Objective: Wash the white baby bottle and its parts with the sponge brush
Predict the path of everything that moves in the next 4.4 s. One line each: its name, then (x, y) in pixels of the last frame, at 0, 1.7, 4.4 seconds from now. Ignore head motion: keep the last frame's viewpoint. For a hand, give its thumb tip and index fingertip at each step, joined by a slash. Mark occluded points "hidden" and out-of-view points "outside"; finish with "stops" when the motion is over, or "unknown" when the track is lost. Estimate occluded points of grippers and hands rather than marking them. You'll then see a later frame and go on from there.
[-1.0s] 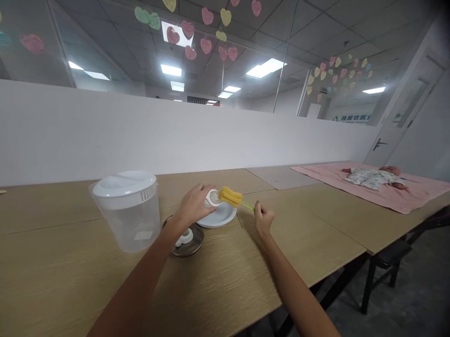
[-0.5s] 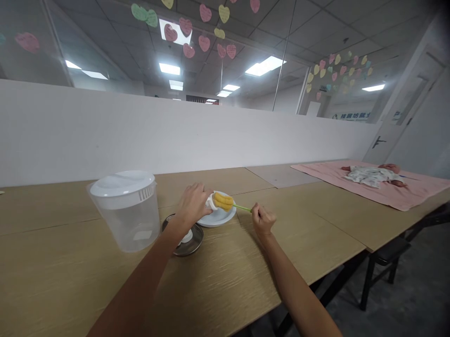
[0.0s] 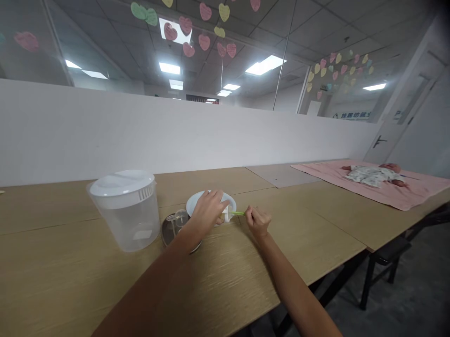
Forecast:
baby bottle with white handles: (221, 214) (225, 208) (218, 236)
yellow sponge brush with green handle: (233, 213) hidden (235, 200)
left hand: (219, 214)/(224, 207) (226, 204)/(222, 180) (180, 211)/(178, 212)
right hand: (250, 207)/(250, 219) (244, 210)/(245, 211) (257, 205)/(251, 198)

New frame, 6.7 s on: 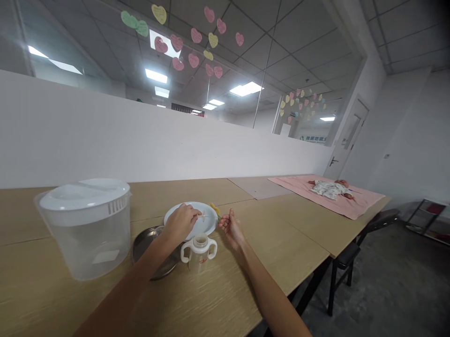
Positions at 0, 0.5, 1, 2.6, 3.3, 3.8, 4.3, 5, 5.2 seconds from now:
clear nipple with straw: (201, 216) (202, 217) (205, 216) (200, 205) (203, 209) (214, 220) (211, 213) (206, 199) (199, 199)
left hand: (197, 216)/(202, 216) (197, 216)/(202, 217) (201, 216)/(206, 215) (195, 207)/(200, 204) (202, 213)/(207, 212) (209, 222)/(213, 220) (202, 215)/(209, 211) (201, 203)/(206, 200) (197, 199)/(200, 198)
right hand: (232, 209)/(223, 218) (230, 209)/(222, 219) (230, 208)/(220, 217) (224, 214)/(224, 228) unknown

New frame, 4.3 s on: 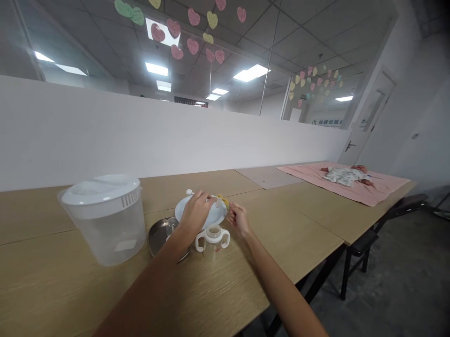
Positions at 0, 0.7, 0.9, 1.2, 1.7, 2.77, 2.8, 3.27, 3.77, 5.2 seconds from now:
clear nipple with straw: (219, 203) (213, 190) (206, 191) (204, 201) (201, 212) (222, 194) (222, 194) (219, 216) (217, 230) hidden
white screw collar ring: (175, 242) (175, 242) (175, 242) (175, 242) (175, 242) (175, 242) (175, 242) (175, 242) (175, 242) (237, 215)
left hand: (210, 205)/(217, 202) (208, 194)/(213, 191) (204, 190)/(207, 189) (202, 201)/(206, 201) (198, 211)/(203, 212) (224, 200)/(226, 197) (224, 200)/(226, 197) (217, 218)/(221, 220) (178, 232)/(178, 228) (232, 226)/(235, 230)
right hand: (230, 202)/(233, 214) (261, 203)/(259, 211) (259, 205)/(255, 211) (248, 205)/(243, 213) (249, 205)/(244, 213) (251, 207)/(245, 214) (251, 207)/(245, 214) (251, 207)/(245, 214) (226, 217)/(228, 223) (235, 215)/(236, 206)

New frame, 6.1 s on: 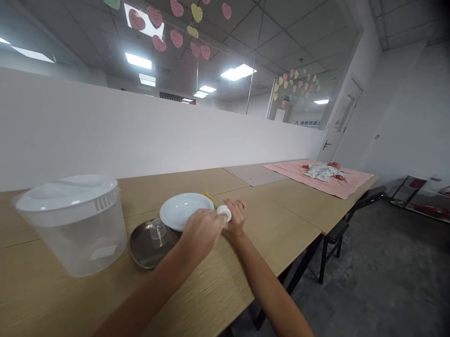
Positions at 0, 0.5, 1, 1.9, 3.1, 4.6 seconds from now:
white screw collar ring: (224, 213) (224, 210) (223, 209) (221, 209) (212, 221) (204, 228)
left hand: (219, 228)/(218, 227) (206, 231)/(209, 226) unknown
right hand: (219, 215)/(224, 202) (215, 212)/(227, 198) (215, 211)/(225, 198) (214, 209)/(221, 205) (205, 225)/(208, 218) (196, 236)/(207, 209)

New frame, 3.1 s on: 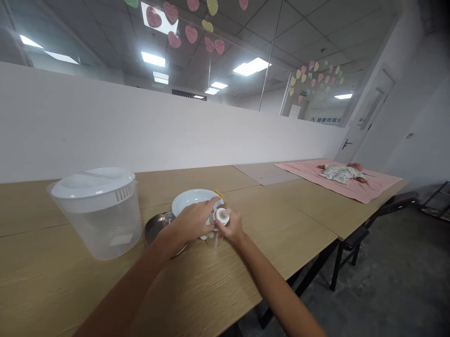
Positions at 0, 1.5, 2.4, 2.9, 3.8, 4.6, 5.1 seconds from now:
white screw collar ring: (222, 216) (215, 223) stops
left hand: (216, 222)/(221, 204) (221, 222)/(219, 188) (215, 225)/(223, 198) (218, 223)/(223, 197) (217, 224)/(218, 198) (215, 225)/(220, 201) (215, 226)/(221, 199)
right hand: (215, 221)/(218, 213) (207, 231)/(218, 205) stops

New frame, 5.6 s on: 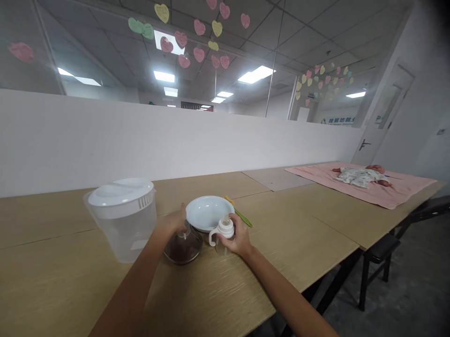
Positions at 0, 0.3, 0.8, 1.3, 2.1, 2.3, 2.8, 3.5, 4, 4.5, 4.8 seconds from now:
clear dome bottle cap: (183, 230) (186, 202) (227, 218) (228, 219) (226, 217) (226, 218) (227, 217) (226, 218) (225, 216) (223, 217) (218, 194)
left hand: (186, 231)/(188, 204) (189, 209)/(190, 195) (228, 220)/(233, 212) (230, 218)/(233, 209) (231, 219)/(231, 209) (232, 218)/(231, 211) (231, 219)/(228, 213) (230, 219)/(232, 213) (229, 224)/(229, 212) (230, 220)/(226, 212) (221, 201)/(219, 187)
right hand: (219, 236)/(228, 217) (218, 235)/(227, 213) (217, 235)/(232, 207) stops

